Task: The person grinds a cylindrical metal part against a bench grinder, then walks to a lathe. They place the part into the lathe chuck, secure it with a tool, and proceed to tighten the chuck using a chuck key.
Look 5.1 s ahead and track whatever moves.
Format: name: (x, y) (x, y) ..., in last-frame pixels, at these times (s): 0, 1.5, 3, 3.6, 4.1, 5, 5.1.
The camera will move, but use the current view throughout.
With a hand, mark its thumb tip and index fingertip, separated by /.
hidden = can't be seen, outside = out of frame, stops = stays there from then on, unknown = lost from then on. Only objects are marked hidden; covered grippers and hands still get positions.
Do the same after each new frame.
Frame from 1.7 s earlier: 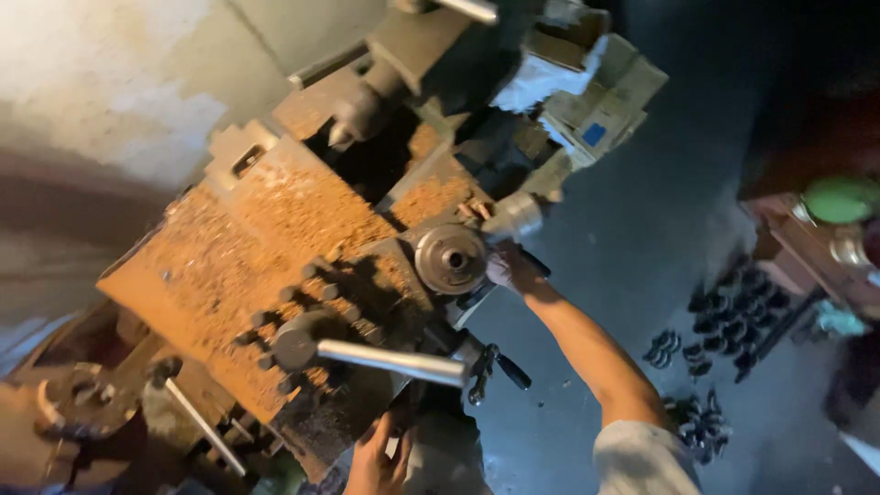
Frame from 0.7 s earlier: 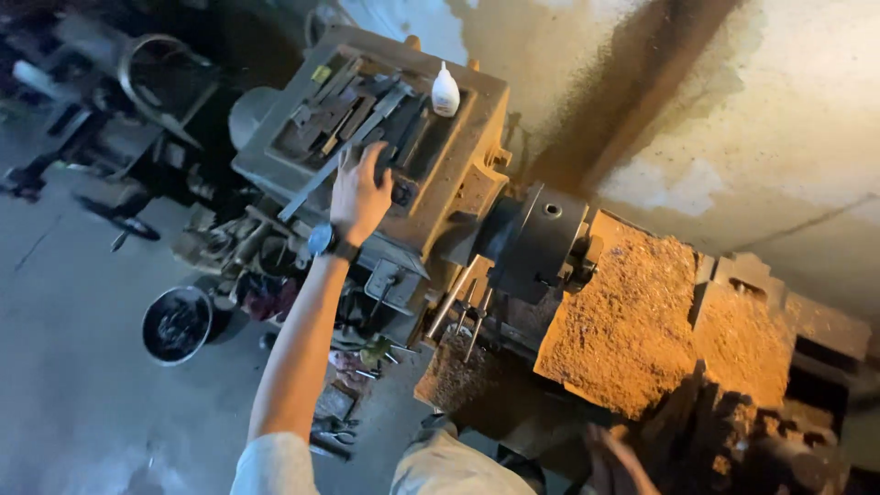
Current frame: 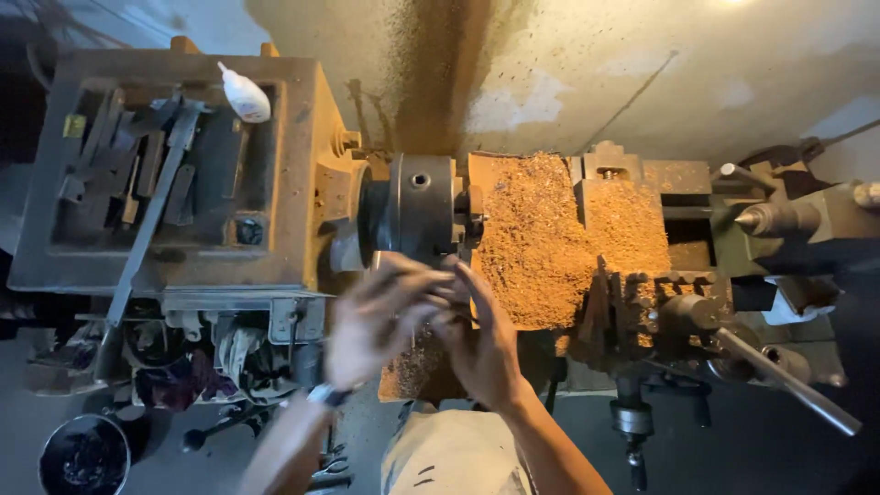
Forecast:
L-shaped hex key: (443, 292) (478, 309) (448, 303) (452, 303) (461, 298) (472, 306) (471, 306)
small dark screw: hidden hidden (258, 242) (415, 294) (429, 298) (437, 300) (437, 300)
left hand: (395, 298)/(403, 258) (350, 270)/(337, 254) (268, 250)/(272, 244) (406, 301)/(412, 297) (422, 303)/(429, 301) stops
right hand: (449, 313)/(463, 275) (483, 285)/(472, 301) (430, 307)/(428, 303) (421, 301)/(420, 299) (436, 304)/(436, 302) (441, 307)/(441, 307) (441, 307)/(442, 308)

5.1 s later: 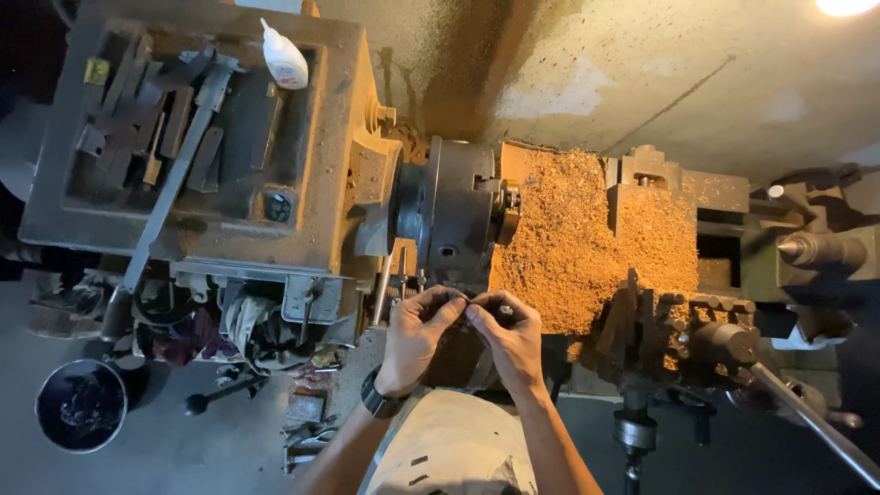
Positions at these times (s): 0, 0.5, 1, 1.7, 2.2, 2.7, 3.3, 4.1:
round metal lathe chuck: (461, 205) (461, 205) (461, 205) (461, 205) (461, 205) (461, 205) (462, 186) (455, 186)
L-shaped hex key: (503, 311) (504, 314) (524, 316) (529, 312) (531, 310) (566, 262) (548, 188) (534, 180)
small dark screw: (469, 301) (468, 298) (483, 302) (491, 295) (497, 288) (514, 241) (532, 193) hidden
left hand: (458, 304)/(467, 305) (458, 299)/(459, 291) (467, 307)/(480, 294) (481, 300)/(486, 293) (487, 293)/(489, 282) (506, 232)/(506, 225) (516, 202)/(517, 195) (511, 206)/(514, 197)
right hand: (472, 309)/(472, 309) (473, 309)/(473, 302) (486, 311)/(487, 310) (494, 302)/(493, 303) (496, 298)/(495, 296) (577, 246)/(559, 256) (604, 152)/(584, 179) (558, 136)/(544, 163)

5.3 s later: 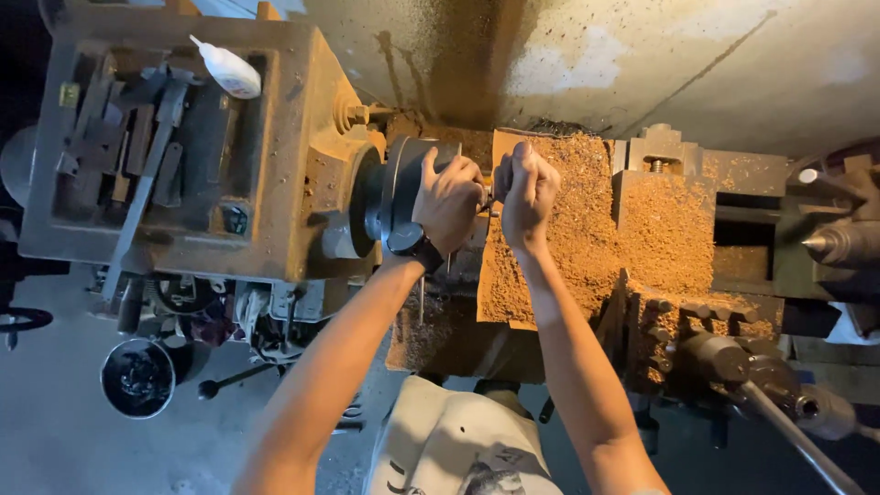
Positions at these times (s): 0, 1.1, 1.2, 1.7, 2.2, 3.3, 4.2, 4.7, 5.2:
L-shaped hex key: (488, 203) (496, 199) (495, 200) (494, 198) (575, 270) (438, 319) (474, 324) (445, 337) (408, 356)
left hand: (471, 202)/(478, 208) (483, 205)/(479, 207) (484, 205)/(480, 206) (479, 204)/(480, 206) (430, 163)/(424, 153) (425, 103)/(422, 101) (391, 233)/(373, 218) (308, 274)/(293, 255) (222, 221)/(221, 214)
right hand: (529, 141)/(517, 184) (524, 154)/(507, 191) (524, 153)/(508, 190) (526, 142)/(514, 180) (557, 247)/(547, 262) (461, 254)/(450, 270) (489, 257)/(484, 274) (452, 275)/(448, 292) (399, 303)/(402, 316)

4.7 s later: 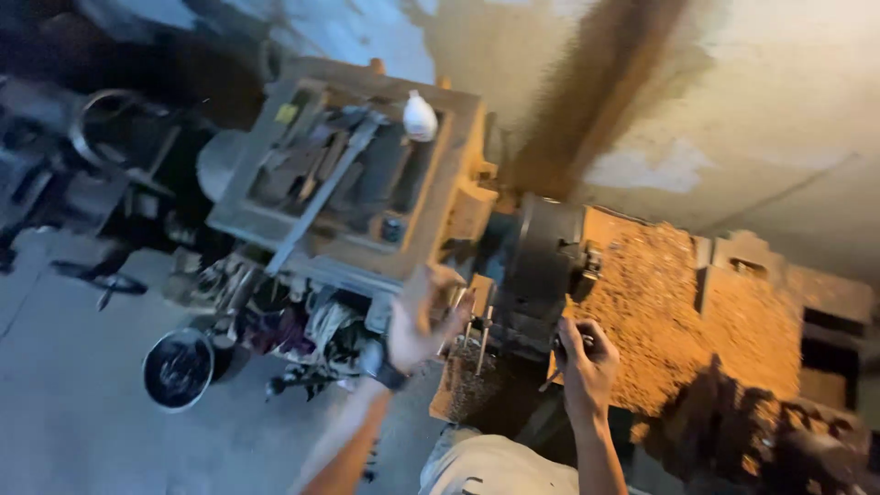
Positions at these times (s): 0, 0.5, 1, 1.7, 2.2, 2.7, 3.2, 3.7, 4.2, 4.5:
L-shaped hex key: (550, 380) (516, 389) (509, 386) (507, 385) (510, 387) (489, 333) (498, 338) (505, 340) (550, 347) (618, 379)
small dark screw: hidden hidden hidden hidden hidden hidden hidden hidden (451, 293) (545, 337)
left hand: (458, 290)/(453, 271) (380, 234)/(380, 228) (388, 233)/(384, 227) (383, 229)/(383, 223) (387, 222)/(386, 217) (445, 319)/(447, 309) (370, 226)/(379, 216) (387, 228)/(389, 223) (448, 303)/(450, 296) (537, 335)/(543, 333)
right hand: (566, 322)/(558, 338) (517, 336)/(515, 350) (511, 334)/(509, 347) (505, 333)/(501, 344) (507, 334)/(505, 349) (453, 323)/(458, 304) (473, 322)/(476, 315) (477, 327)/(480, 321) (525, 332)/(529, 335) (590, 353)/(586, 351)

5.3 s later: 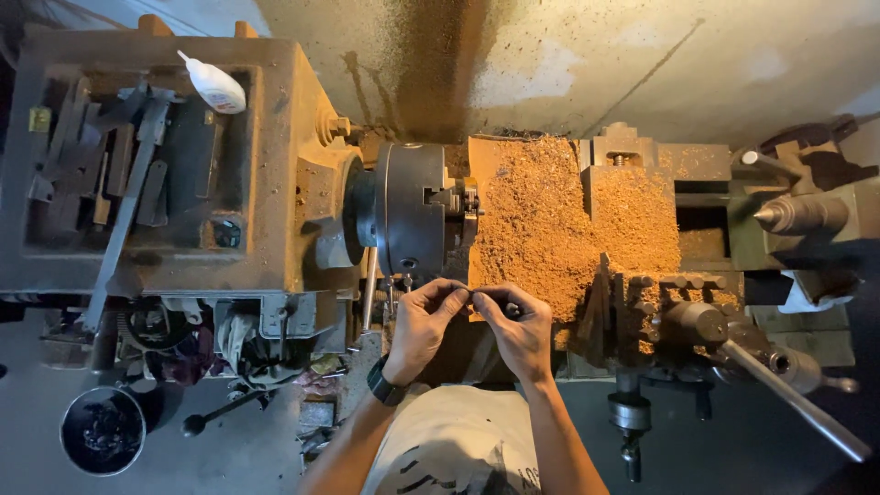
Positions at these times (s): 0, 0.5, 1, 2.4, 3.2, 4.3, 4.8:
L-shaped hex key: (513, 309) (507, 310) (504, 285) (485, 181) (484, 191) (489, 199) (479, 270)
small dark screw: (470, 290) (470, 292) (474, 267) (472, 210) hidden hidden (479, 207)
left hand: (462, 295)/(469, 293) (462, 297)/(465, 289) (469, 277)/(468, 263) (462, 215)/(467, 202) (469, 200)/(471, 206) (469, 199)/(473, 198) (472, 204)/(475, 197)
right hand: (478, 298)/(474, 294) (479, 297)/(480, 296) (482, 273)/(487, 266) (496, 93)/(503, 135) (506, 159)/(498, 193) (513, 152)/(506, 193) (597, 172)/(569, 213)

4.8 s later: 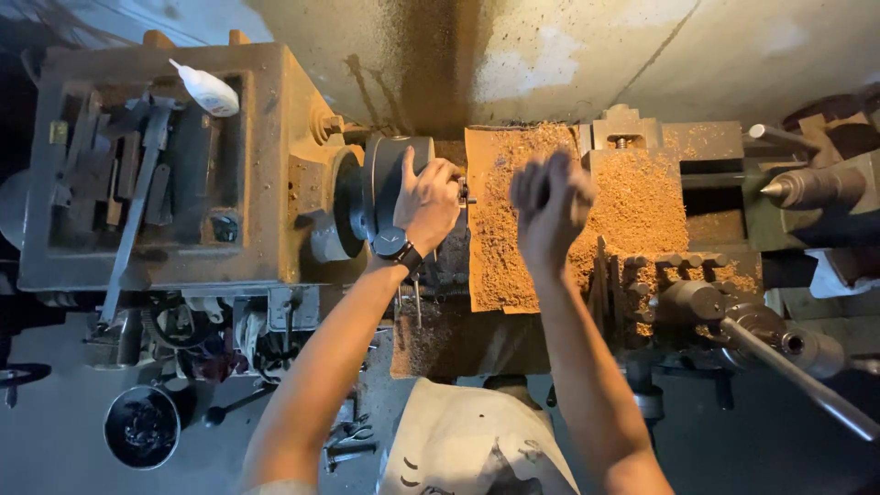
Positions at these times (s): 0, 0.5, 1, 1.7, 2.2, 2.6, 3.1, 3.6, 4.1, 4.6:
round metal lathe chuck: (400, 194) (397, 196) (401, 195) (394, 203) (410, 207) (421, 199) stops
L-shaped hex key: (465, 262) (461, 322) (434, 312) (437, 306) (455, 341) (453, 343) (428, 345) (415, 347) stops
left hand: (455, 197)/(459, 190) (449, 189)/(451, 182) (401, 113)/(384, 129) (383, 137)/(377, 138) (386, 236)/(371, 224) (300, 290)/(291, 276) (207, 237)/(203, 230) (209, 235)/(197, 229) (218, 239)/(218, 235) (214, 235)/(207, 229)
right hand: (564, 157)/(542, 201) (469, 264)/(465, 282) (447, 248)/(441, 259) (445, 245)/(442, 253) (468, 284)/(461, 284) (467, 286)/(460, 292) (435, 289)/(432, 298) (415, 292)/(414, 303) stops

